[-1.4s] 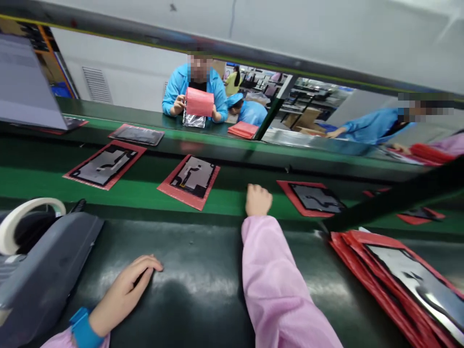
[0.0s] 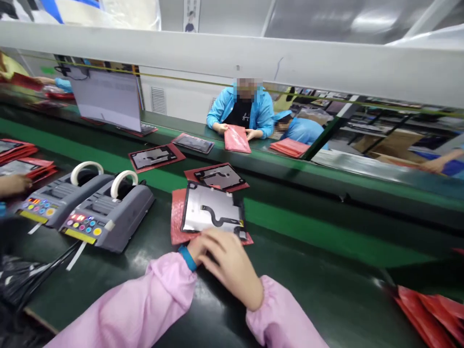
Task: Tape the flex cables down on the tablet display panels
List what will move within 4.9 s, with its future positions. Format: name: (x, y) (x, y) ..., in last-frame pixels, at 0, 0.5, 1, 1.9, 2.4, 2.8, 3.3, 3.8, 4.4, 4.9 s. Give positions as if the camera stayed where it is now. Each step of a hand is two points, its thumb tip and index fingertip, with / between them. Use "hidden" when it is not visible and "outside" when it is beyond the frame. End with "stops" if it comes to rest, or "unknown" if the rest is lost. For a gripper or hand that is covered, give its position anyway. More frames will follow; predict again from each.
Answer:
tablet display panel: hidden (214, 278) (231, 264) (210, 270) stops
white tape strip: (76, 255) (76, 255) (76, 255) (81, 251) (79, 249) (50, 265) outside outside (204, 242) (198, 233)
white tape strip: hidden hidden hidden hidden hidden hidden hidden (1, 231) (204, 262) (191, 235)
right hand: (205, 252)/(201, 239) (233, 262)/(235, 264) (250, 247)/(246, 239) (230, 257)/(238, 257) (244, 252)/(249, 260) (243, 253)/(248, 259) (243, 253)/(248, 260) (244, 253)/(248, 257) (215, 247)/(215, 246) (203, 235)/(201, 239)

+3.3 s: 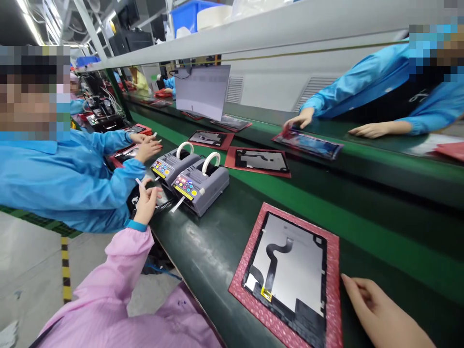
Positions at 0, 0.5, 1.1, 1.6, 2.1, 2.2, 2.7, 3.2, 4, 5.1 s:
white tape strip: (139, 183) (131, 172) (294, 236) (284, 225) (273, 249) (273, 249) hidden hidden hidden hidden
white tape strip: hidden (151, 175) (289, 257) (272, 226) (260, 204) (262, 207) (267, 214) (288, 236) (292, 245) hidden
left hand: (157, 188)/(152, 181) (162, 177)/(151, 170) (288, 257)/(294, 259) (276, 239)/(286, 218) (268, 242)/(274, 211) (270, 248)/(275, 215) (272, 258)/(279, 224) (270, 243)/(286, 233) (278, 259)/(291, 251) (271, 239)/(281, 230)
right hand: (342, 276)/(347, 289) (344, 276)/(347, 285) (313, 245)/(311, 246) (294, 229)/(289, 233) (277, 246)/(276, 252) (277, 245)/(276, 252) (276, 236)/(291, 232) (295, 236)/(294, 244) (298, 242)/(314, 249) (404, 222)/(417, 214)

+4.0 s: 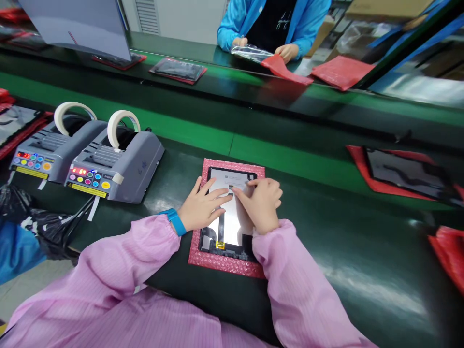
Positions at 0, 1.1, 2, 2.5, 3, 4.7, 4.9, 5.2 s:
tablet display panel: (408, 175) (408, 175) (339, 170) (271, 213) (257, 228) (233, 222) stops
pink bubble wrap sleeve: (400, 176) (400, 176) (328, 171) (259, 218) (231, 222) (233, 226) stops
white tape strip: (94, 208) (94, 208) (94, 208) (94, 208) (94, 208) (13, 190) (37, 198) (216, 217)
white tape strip: hidden hidden hidden hidden hidden hidden (67, 201) (224, 234)
left hand: (224, 211)/(233, 198) (215, 196)/(221, 183) (272, 193)/(273, 180) (242, 192)/(245, 181) (202, 184)/(205, 161) (27, 182)/(42, 192) (70, 198)/(80, 202) (219, 238)/(221, 237)
right hand: (237, 187)/(248, 187) (297, 138)/(304, 130) (287, 176)/(281, 173) (274, 191)/(284, 180) (284, 192)/(277, 187) (263, 193)/(263, 191) unknown

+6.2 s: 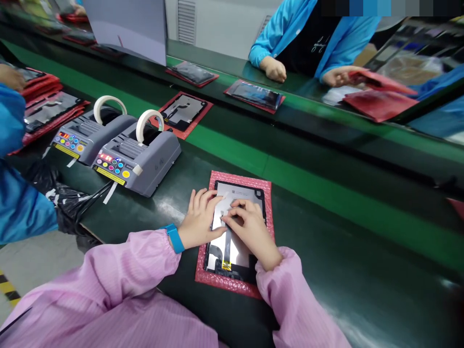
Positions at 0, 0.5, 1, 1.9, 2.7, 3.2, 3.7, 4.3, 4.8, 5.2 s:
tablet display panel: (236, 231) (236, 231) (236, 231) (264, 172) (189, 110) stops
pink bubble wrap sleeve: (235, 234) (235, 234) (235, 234) (260, 178) (185, 111) stops
tablet display panel: hidden outside outside outside outside outside (357, 215) (249, 235) (237, 230) (236, 227)
pink bubble wrap sleeve: (457, 209) (457, 209) (457, 209) (457, 209) (459, 209) (423, 201) (338, 212) (235, 225) (236, 232) (236, 231)
white tape strip: (220, 197) (229, 208) (239, 206) hidden hidden hidden hidden hidden hidden hidden
left hand: (224, 226)/(222, 198) (219, 223)/(226, 214) (225, 217)/(228, 206) (231, 201)/(234, 186) (229, 200)/(233, 191) (263, 210)/(267, 207) unknown
right hand: (223, 217)/(226, 219) (237, 205)/(235, 206) (242, 203)/(243, 210) (280, 164)/(274, 167) (408, 197)/(398, 194) (382, 188)/(380, 192) (250, 215)/(255, 191) (278, 228)/(277, 219) (262, 225)/(264, 213) (257, 225)/(264, 216)

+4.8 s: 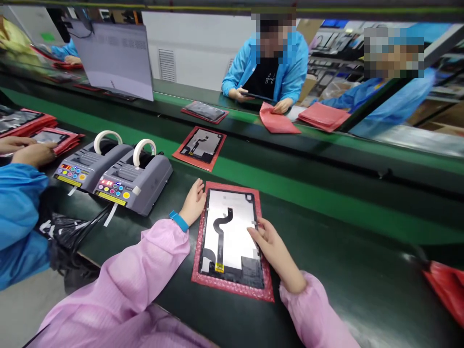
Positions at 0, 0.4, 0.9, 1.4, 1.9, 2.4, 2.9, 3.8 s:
white tape strip: (110, 215) (110, 215) (110, 210) outside (230, 212) (219, 222) (217, 222) hidden
white tape strip: hidden hidden hidden (69, 190) (226, 228) hidden hidden (223, 210)
left hand: (208, 193)/(202, 180) (198, 203)/(198, 194) (93, 216)/(105, 226) (79, 191)/(56, 188) (224, 236)/(232, 217) (224, 281)/(235, 272) (227, 283)/(238, 270) (213, 225)/(219, 212)
right hand: (251, 227)/(253, 218) (248, 229)/(253, 221) (252, 229)/(255, 227) (256, 225)/(257, 219) (241, 210)/(240, 215) (214, 223)/(219, 229) (212, 222)/(217, 226) (233, 207)/(233, 212)

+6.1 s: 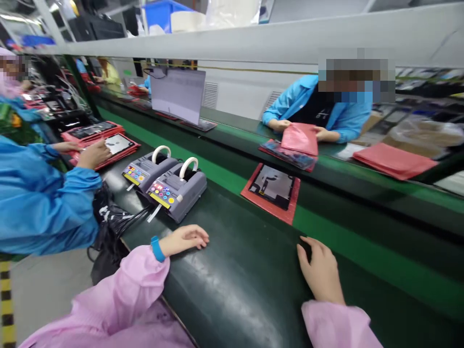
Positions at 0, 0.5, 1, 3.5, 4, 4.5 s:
white tape strip: (154, 214) (118, 186) (120, 172) (260, 216) (259, 215) hidden
white tape strip: hidden hidden (148, 192) (266, 231) (265, 231) hidden
left hand: (202, 242)/(206, 238) (126, 195)/(125, 201) (149, 190)/(140, 187) (265, 229)/(262, 228) (263, 229)/(262, 227) unknown

